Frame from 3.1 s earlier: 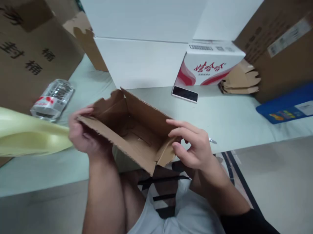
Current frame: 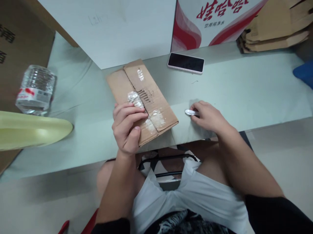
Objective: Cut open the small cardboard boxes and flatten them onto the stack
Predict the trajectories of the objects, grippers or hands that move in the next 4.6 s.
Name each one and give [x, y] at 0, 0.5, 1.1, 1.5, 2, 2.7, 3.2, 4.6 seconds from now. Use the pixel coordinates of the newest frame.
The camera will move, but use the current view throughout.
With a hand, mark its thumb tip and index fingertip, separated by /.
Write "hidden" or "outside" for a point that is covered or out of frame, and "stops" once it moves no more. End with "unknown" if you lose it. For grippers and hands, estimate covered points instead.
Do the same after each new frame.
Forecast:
small brown cardboard box: [143, 103] [142, 100] [134, 103] [134, 103] [134, 102] [137, 102] [139, 102] [117, 88]
white utility knife: [194, 113] [195, 116] [200, 131] [198, 135] [195, 138] [211, 138] [201, 83] [186, 110]
left hand: [139, 126]/[147, 118] [142, 127]/[145, 113] [140, 126]/[147, 123] [140, 126]/[149, 123] [140, 126]/[150, 122] [142, 124]/[151, 122] [141, 124]/[150, 122] [125, 116]/[119, 105]

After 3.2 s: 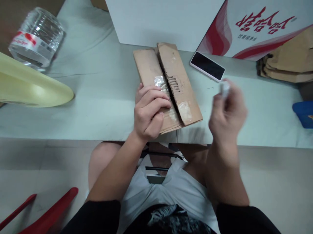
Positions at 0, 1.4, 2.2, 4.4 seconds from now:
small brown cardboard box: [167, 88] [140, 67] [170, 84] [164, 111]
white utility knife: [224, 89] [195, 111] stops
left hand: [162, 111]/[170, 112] [143, 99]/[137, 86] [150, 115]/[142, 93] unknown
right hand: [211, 103]/[204, 90] [173, 111]/[173, 101] [192, 111]/[189, 100] [215, 101]/[216, 86]

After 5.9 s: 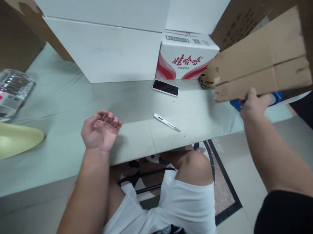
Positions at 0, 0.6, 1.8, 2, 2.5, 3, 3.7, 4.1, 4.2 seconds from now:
small brown cardboard box: [262, 62] [211, 71] stops
small brown cardboard box: [49, 34] [49, 34] [22, 13] [46, 26] [23, 47] [95, 125] [109, 111] [116, 109] [118, 108]
left hand: [97, 115]/[104, 114] [101, 120]/[95, 119] [55, 113]/[58, 117] [52, 114]/[56, 118] [47, 115]/[51, 118] unknown
right hand: [246, 88]/[251, 90] [192, 109]/[192, 105] [34, 56]/[30, 48] [37, 37]/[42, 35] [46, 60]/[40, 61] [137, 127]/[137, 126] [151, 122]/[150, 94] [146, 121]/[154, 103] [147, 123]/[153, 101]

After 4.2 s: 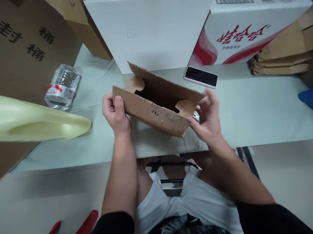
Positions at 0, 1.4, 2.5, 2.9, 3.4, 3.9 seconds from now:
small brown cardboard box: [157, 103] [214, 94] hidden hidden hidden [197, 121]
white utility knife: [196, 117] hidden [199, 110] [278, 92] [261, 147] [235, 158]
left hand: [117, 96]/[118, 97] [160, 112]/[158, 120] [176, 134]/[176, 118] [177, 133]/[176, 118] [187, 138]/[181, 119] [190, 141]/[182, 120]
right hand: [185, 120]/[197, 94] [208, 120]/[194, 105] [197, 112]/[201, 115] [278, 95]/[259, 93] [237, 131]/[221, 119] [199, 133]/[201, 134]

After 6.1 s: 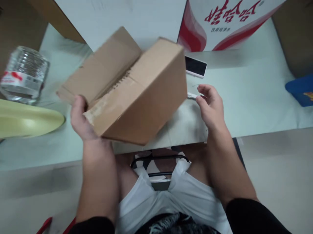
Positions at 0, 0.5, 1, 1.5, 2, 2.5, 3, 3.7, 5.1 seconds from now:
small brown cardboard box: [132, 91] [151, 133] [154, 130] [150, 126] [137, 106] [135, 100] [146, 101] [125, 114] [267, 34]
left hand: [80, 99]/[91, 94] [125, 100]/[138, 114] [105, 99]/[133, 102] [109, 110]/[123, 102] [93, 92]/[108, 93] [85, 95]/[101, 96] [101, 99]/[120, 99] [56, 101]/[78, 85] [87, 83]/[110, 78]
right hand: [196, 98]/[197, 88] [202, 124]/[181, 97] [193, 113]/[188, 86] [201, 99]/[200, 80] [176, 113]/[179, 92] [205, 92]/[204, 92] [151, 129]/[150, 125] [188, 98]/[190, 91] [272, 54]/[279, 49]

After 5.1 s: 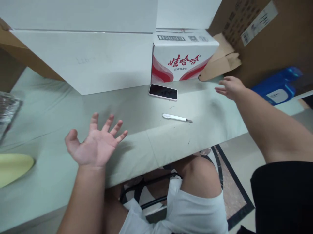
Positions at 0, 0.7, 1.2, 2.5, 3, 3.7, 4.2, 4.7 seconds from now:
small brown cardboard box: [29, 58] [29, 58] [18, 49] [108, 142] [119, 150] [121, 150] [106, 138] [126, 119]
left hand: [72, 127]/[95, 116] [21, 145]/[39, 139] outside/[25, 141] [63, 133]/[32, 124] [108, 141]/[91, 143] [106, 145]/[112, 135] [71, 142]/[71, 126] unknown
right hand: [218, 83]/[221, 79] [71, 106]/[63, 105] [19, 59]/[10, 59] [140, 159]/[134, 139] [141, 179]/[127, 163] [144, 176]/[129, 159] [145, 144]/[138, 134] [155, 139]/[146, 127]

